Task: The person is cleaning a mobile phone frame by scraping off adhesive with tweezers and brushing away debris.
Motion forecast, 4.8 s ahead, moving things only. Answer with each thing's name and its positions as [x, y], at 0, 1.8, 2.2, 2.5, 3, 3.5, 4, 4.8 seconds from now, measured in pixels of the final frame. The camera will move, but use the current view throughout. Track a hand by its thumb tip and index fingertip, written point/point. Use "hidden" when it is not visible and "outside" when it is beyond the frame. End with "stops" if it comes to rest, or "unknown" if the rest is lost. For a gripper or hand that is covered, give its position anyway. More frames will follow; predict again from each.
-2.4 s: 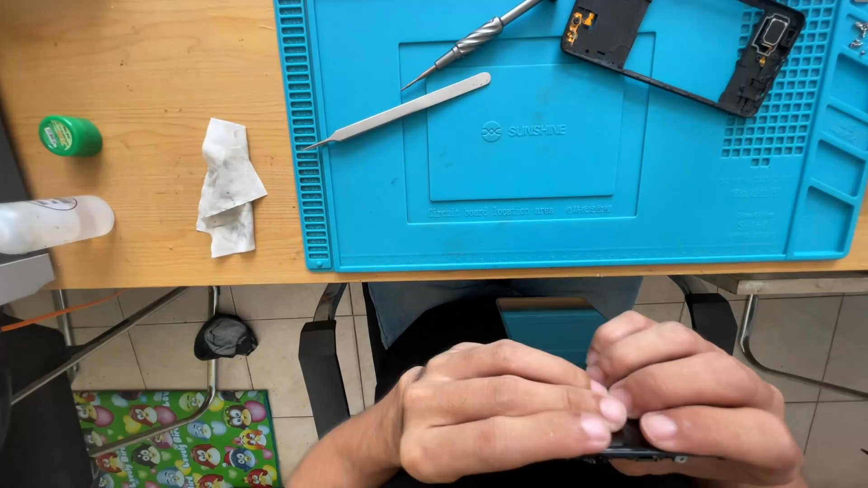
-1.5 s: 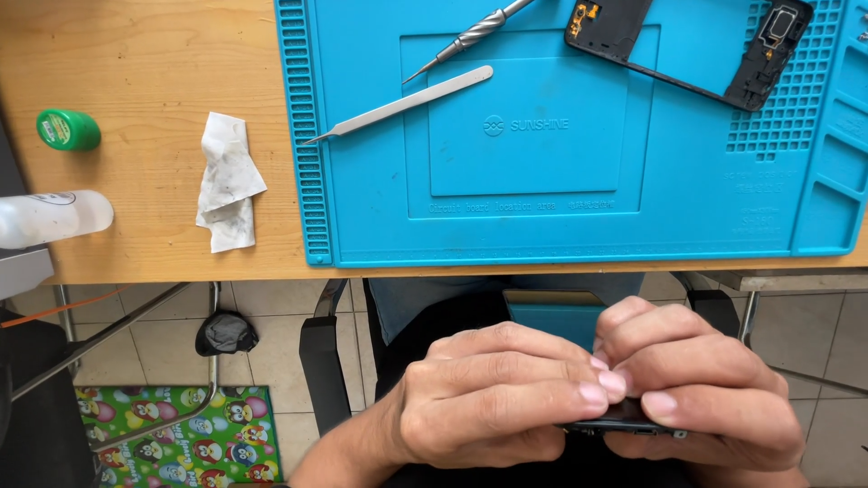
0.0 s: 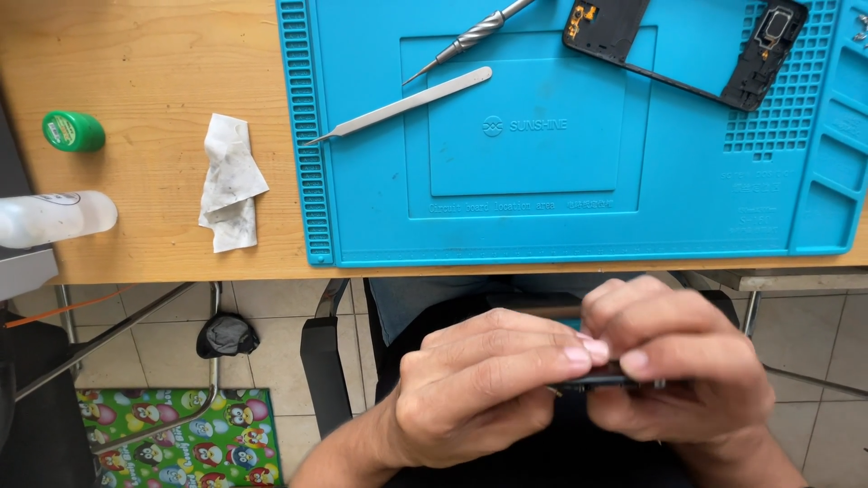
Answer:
opened phone body with orange flex cable: [604, 380] [468, 379] [472, 409] [477, 447] [473, 461] [469, 460] stops
mint green charging cable: hidden hidden [222, 347] [170, 469] outside outside outside outside
right hand: [596, 403]/[632, 368] [473, 355]/[466, 349] [481, 386]/[475, 366] [477, 433]/[470, 409] [462, 445]/[462, 431] [458, 445]/[456, 430] stops

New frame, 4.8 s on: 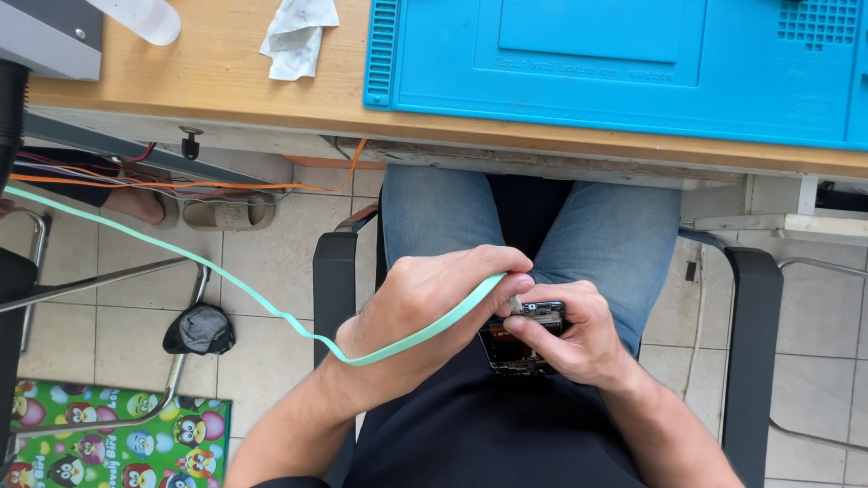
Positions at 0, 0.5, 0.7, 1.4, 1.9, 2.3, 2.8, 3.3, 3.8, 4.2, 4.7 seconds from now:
opened phone body with orange flex cable: [521, 339] [524, 342] [523, 343] hidden hidden hidden [400, 239] [355, 283] [285, 329] [305, 301] [477, 156]
mint green charging cable: [346, 361] [364, 343] [361, 335] hidden hidden hidden [272, 297] [192, 279] [123, 389] [128, 370] [199, 228]
left hand: [515, 288]/[523, 269] [529, 303]/[525, 301] [526, 299]/[522, 299] [483, 234]/[496, 230] [483, 231]/[494, 231] [481, 245]/[488, 241] [480, 237]/[482, 217] [449, 253]/[461, 230] [389, 312]/[402, 288] [224, 334]/[243, 305] [309, 209]/[310, 190]

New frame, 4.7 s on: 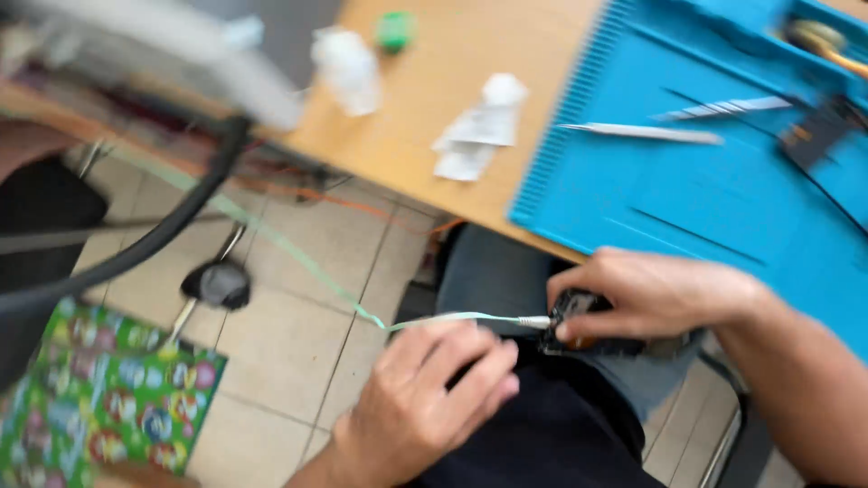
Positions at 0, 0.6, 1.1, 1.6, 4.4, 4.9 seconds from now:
opened phone body with orange flex cable: [617, 332] [836, 273] outside [865, 247] hidden [838, 6]
mint green charging cable: [391, 327] [422, 258] [433, 249] [409, 250] [240, 166] [240, 166]
black phone frame: [838, 169] [838, 169] [838, 169] [838, 169] [838, 169] [803, 194]
left hand: [526, 386]/[516, 357] [725, 238]/[730, 231] [731, 241]/[726, 229] [729, 222]/[718, 236] unknown
right hand: [556, 341]/[559, 330] [743, 263]/[740, 223] [732, 285]/[755, 245] [729, 281]/[742, 248] unknown

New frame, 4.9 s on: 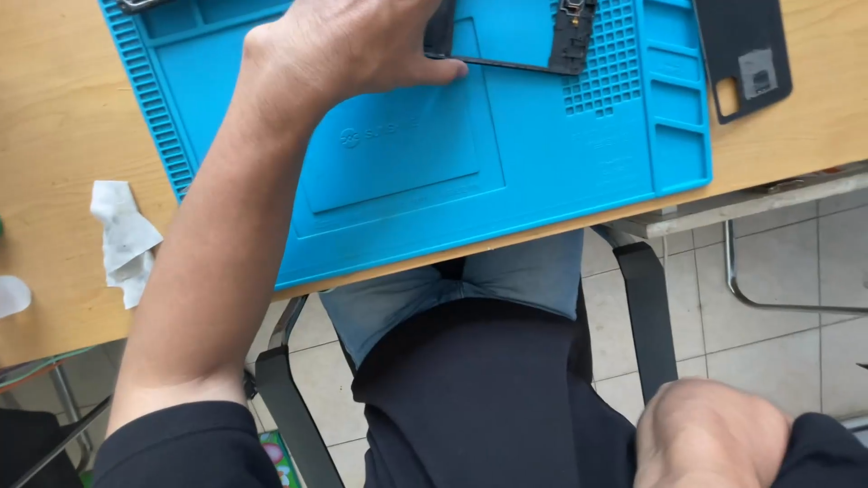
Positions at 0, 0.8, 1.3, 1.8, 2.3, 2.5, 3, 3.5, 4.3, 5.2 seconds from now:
black phone frame: [441, 77] [398, 175] [390, 175] [390, 175] [401, 168] [402, 169] [401, 167] [402, 167] [399, 167] [354, 178]
silver tweezers: [230, 128] [230, 128] [230, 128] [535, 285] [537, 213] [537, 213] [539, 211] [539, 211] [604, 179] [518, 312]

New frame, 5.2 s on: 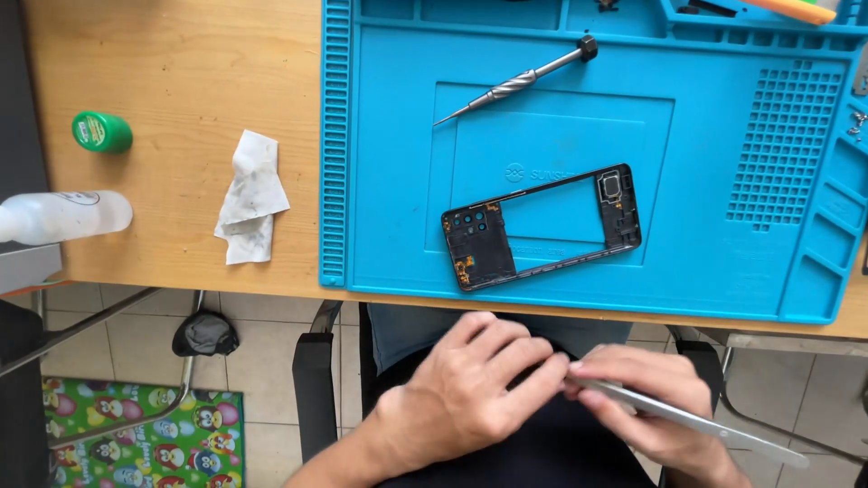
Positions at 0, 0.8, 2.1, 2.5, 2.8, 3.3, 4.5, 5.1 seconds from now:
silver tweezers: [685, 419] [687, 438] [754, 291] [753, 291] [756, 293] [762, 286] [667, 395] [700, 364]
crumpled white tissue: [251, 198] [251, 198] [251, 198] [251, 198] [251, 198] [251, 198] [624, 295] [606, 353]
left hand: [558, 366]/[556, 361] [568, 362]/[542, 383] [634, 153]/[620, 161] [633, 157]/[621, 159] [635, 160]/[624, 160] [630, 169]/[625, 161] [571, 352]/[619, 337] [620, 385]/[594, 366]
right hand: [583, 392]/[572, 371] [584, 405]/[577, 385] [645, 228]/[643, 225] [647, 226]/[643, 223] [646, 226]/[642, 223] [650, 230]/[650, 220] [593, 364]/[615, 354] [641, 383]/[640, 355]

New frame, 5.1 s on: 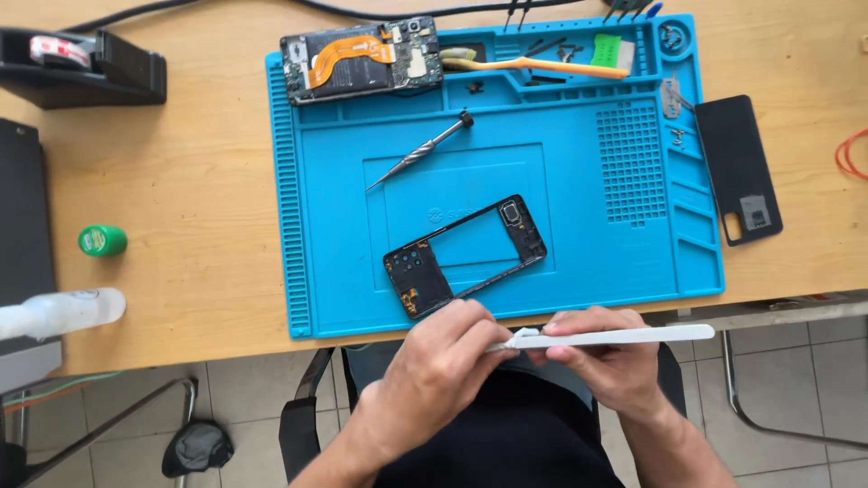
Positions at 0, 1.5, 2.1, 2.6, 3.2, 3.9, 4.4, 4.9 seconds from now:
silver tweezers: [610, 336] [490, 305] [497, 335] hidden hidden hidden hidden hidden
crumpled white tissue: [522, 336] [329, 242] stops
small thin metal blade: [685, 102] [684, 87] [663, 232] hidden hidden hidden hidden hidden
left hand: [516, 347]/[500, 341] [485, 320]/[493, 295] [496, 319]/[507, 320] [460, 362]/[490, 368] [485, 324]/[497, 304] [456, 334]/[463, 327] [444, 360]/[444, 358] [449, 392]/[451, 374]
right hand: [551, 353]/[547, 332] [679, 89]/[686, 96] [664, 245]/[663, 228] [631, 356]/[626, 356] [633, 358]/[624, 356] [736, 371]/[740, 372] [723, 307]/[727, 308] [675, 421]/[670, 421]

